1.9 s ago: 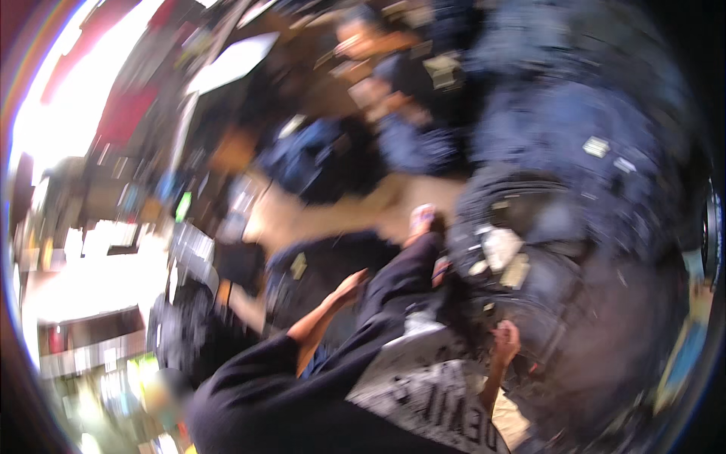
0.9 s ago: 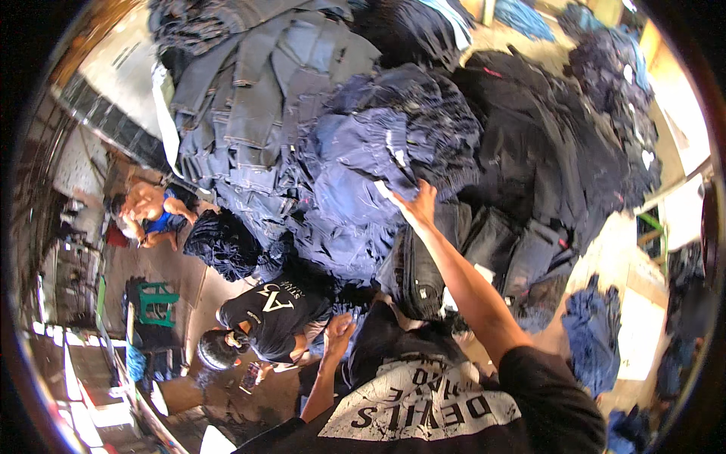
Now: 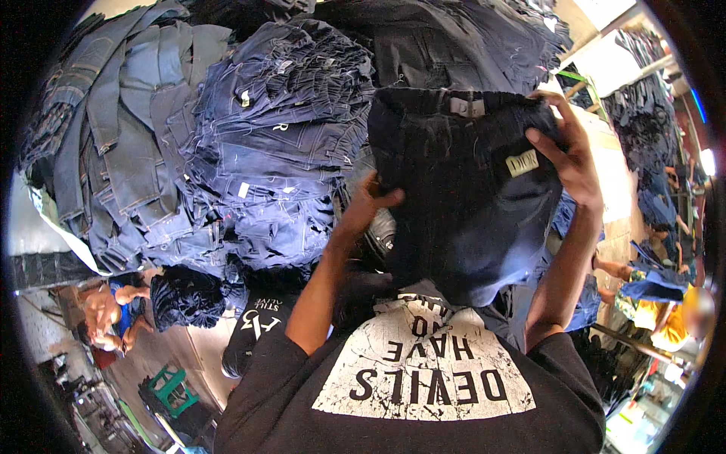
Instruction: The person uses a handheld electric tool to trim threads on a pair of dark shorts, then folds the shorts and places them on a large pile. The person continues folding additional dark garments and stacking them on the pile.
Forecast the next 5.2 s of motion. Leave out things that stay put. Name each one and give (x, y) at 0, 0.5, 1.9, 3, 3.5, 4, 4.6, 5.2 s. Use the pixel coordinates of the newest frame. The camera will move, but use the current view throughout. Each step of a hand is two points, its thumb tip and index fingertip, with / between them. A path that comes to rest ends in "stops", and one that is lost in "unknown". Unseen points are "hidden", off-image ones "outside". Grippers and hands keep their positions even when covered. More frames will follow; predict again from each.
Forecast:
dark denim shorts: (465, 187) (405, 191) (383, 215) (383, 215) (383, 215) (383, 215) (383, 215) hidden
dark denim shorts: hidden hidden hidden (388, 255) (418, 195) (295, 131) (425, 124) (413, 201)
left hand: (402, 196)/(400, 176) (391, 230)/(376, 205) (270, 232)/(263, 224) (430, 173)/(432, 166) (253, 119)/(279, 107) (239, 136)/(205, 140) (329, 164)/(334, 159) (376, 207)/(362, 198)
right hand: (519, 136)/(522, 98) (427, 233)/(431, 202) (282, 53)/(264, 51) (434, 186)/(394, 232) (509, 76)/(487, 21) (344, 64)/(347, 58) (465, 83)/(476, 54) (448, 183)/(461, 165)

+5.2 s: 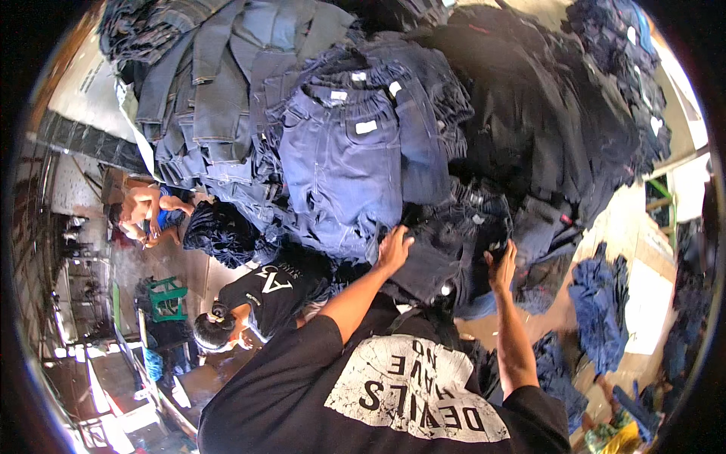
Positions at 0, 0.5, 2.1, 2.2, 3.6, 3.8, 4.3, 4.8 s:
dark denim shorts: (451, 250) (427, 255) hidden hidden hidden hidden hidden hidden
dark denim shorts: (340, 165) (326, 156) (432, 248) (432, 248) hidden hidden hidden hidden
dark denim shorts: (420, 136) (420, 136) (363, 143) (362, 144) (433, 247) stops
dark denim shorts: hidden hidden hidden hidden (355, 136) (353, 125) (338, 194) (478, 306)
left hand: (417, 240)/(409, 225) (342, 209)/(333, 205) (388, 235)/(385, 227) (380, 229)/(378, 224) (399, 256)/(389, 233) (380, 246)/(369, 228) (251, 123)/(235, 111) (435, 256)/(451, 240)
right hand: (493, 248)/(513, 236) (380, 126)/(395, 107) (420, 122)/(440, 107) (413, 111)/(434, 97) (439, 146)/(399, 121) (444, 113)/(408, 107) (429, 125)/(359, 136) (532, 257)/(517, 216)

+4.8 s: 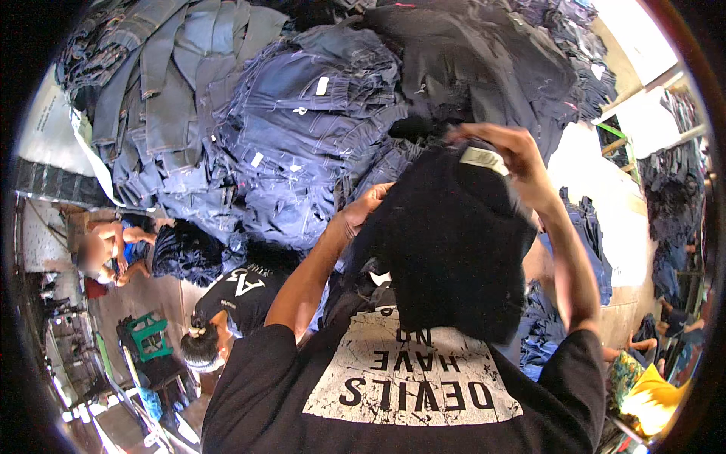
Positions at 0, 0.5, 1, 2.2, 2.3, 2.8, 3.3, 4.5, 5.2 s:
dark denim shorts: (448, 238) (421, 209) (401, 210) (396, 205) (396, 205) (396, 205) (396, 205) (396, 205) hidden
dark denim shorts with pocket logo: (304, 102) (304, 102) (304, 102) (245, 100) (228, 125) (269, 116) (261, 145) (321, 125) (466, 214)
left hand: (394, 205)/(407, 190) (376, 188)/(357, 168) (398, 247)/(396, 222) (308, 157)/(336, 147) (304, 139)/(332, 125) (283, 131)/(306, 120) (283, 127)/(302, 117) (286, 180)/(294, 176) (349, 166)/(363, 160)
right hand: (485, 170)/(460, 134) (468, 193)/(476, 161) (452, 173)/(466, 163) (314, 96)/(312, 78) (311, 146)/(299, 127) (275, 77)/(285, 55) (326, 173)/(283, 137) outside (517, 185)/(491, 166)

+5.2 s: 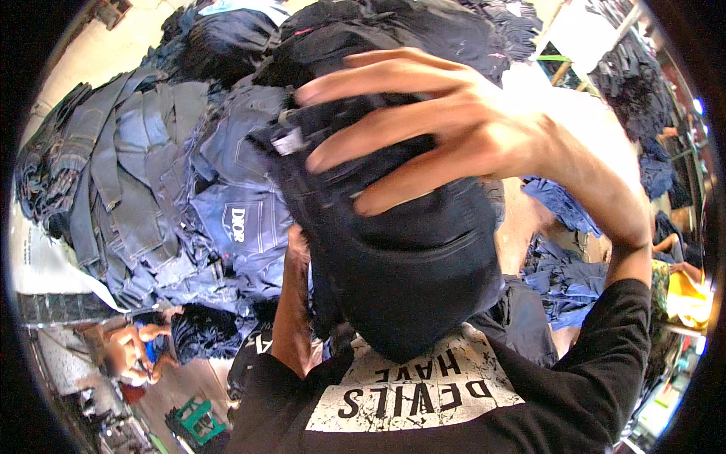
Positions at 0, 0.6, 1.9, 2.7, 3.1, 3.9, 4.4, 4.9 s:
dark denim shorts with pocket logo: (391, 233) (373, 228) (342, 238) (342, 238) (342, 238) (342, 238) (342, 238) hidden
dark denim shorts with pocket logo: (240, 187) (240, 187) (246, 175) (227, 188) (229, 191) (207, 149) (424, 213) (367, 232)
left hand: (300, 212)/(313, 200) (342, 239)/(319, 240) (199, 174)/(179, 193) (233, 206)/(215, 207) (220, 213)/(208, 218) (145, 155)/(138, 145) (354, 216)/(342, 180) (373, 261)/(351, 233)
right hand: (421, 188)/(380, 188) (390, 222)/(387, 186) (289, 177)/(252, 149) (261, 213)/(238, 189) (222, 179)/(228, 185) (224, 79)/(219, 38) (523, 138)/(517, 108) (356, 221)/(350, 191)

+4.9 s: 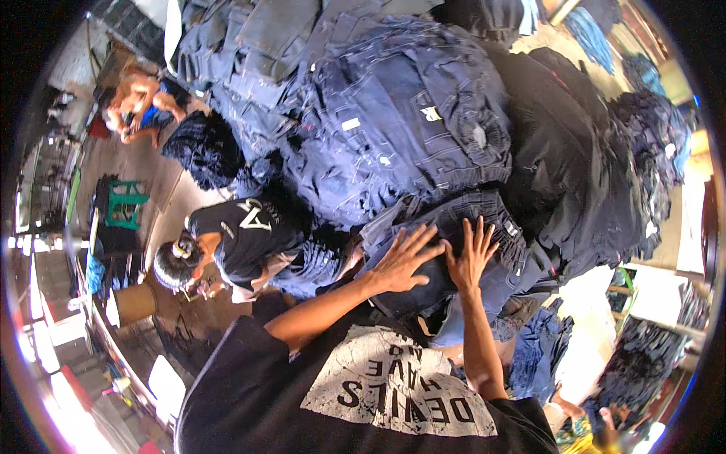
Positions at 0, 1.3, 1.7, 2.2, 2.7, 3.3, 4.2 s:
dark denim shorts with pocket logo: (442, 255) hidden (532, 273) (532, 273) (532, 273) hidden hidden
dark denim shorts with pocket logo: (414, 119) (497, 252) (462, 261) (422, 273) (456, 271) (451, 260) (443, 271)
dark denim shorts with pocket logo: hidden hidden (425, 109) (425, 109) (425, 109) (425, 109) (416, 88)
left hand: (425, 279)/(437, 246) (446, 108)/(457, 90) (430, 183)/(423, 170) (424, 238)/(408, 212) (455, 248)/(472, 227) (470, 222)/(487, 210) (399, 154)/(383, 148)
right hand: (447, 241)/(470, 219) (663, 230)/(653, 212) (535, 238)/(534, 210) (462, 300)/(467, 290) (501, 292)/(520, 283) (501, 242)/(516, 236) (453, 146)/(445, 125)

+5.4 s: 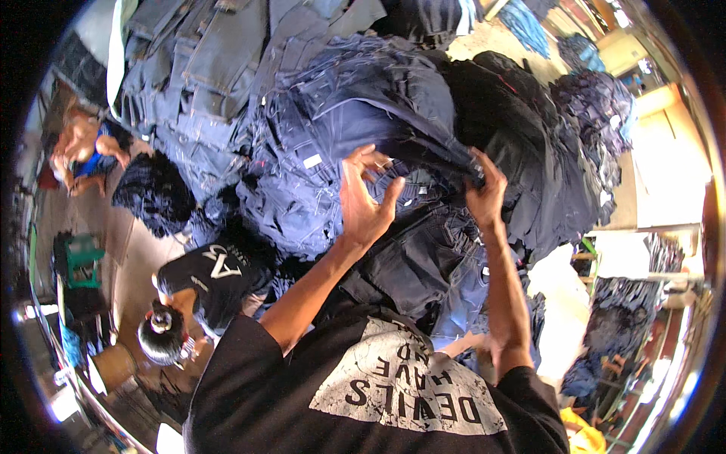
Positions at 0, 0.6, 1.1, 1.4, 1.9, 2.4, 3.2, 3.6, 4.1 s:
dark denim shorts with pocket logo: (386, 134) (532, 289) (566, 344) (443, 291) (435, 265) (422, 263) stops
dark denim shorts: hidden hidden (382, 135) (382, 135) (382, 135) (377, 125) (418, 119) (397, 117) (397, 128)
left hand: (402, 178)/(377, 147) (589, 225)/(600, 204) (621, 321)/(633, 292) (421, 247)/(410, 227) (393, 269)/(387, 236) (365, 205)/(352, 195) (389, 213)/(374, 209) (405, 197)/(394, 165) (387, 198)/(354, 164)
right hand: (469, 179)/(471, 149) (514, 300)/(577, 258) (607, 318)/(632, 306) (479, 238)/(490, 218) (439, 237)/(460, 214) (394, 173)/(397, 151) (499, 127)/(499, 104) (436, 164)/(437, 146) (410, 168)/(408, 149)

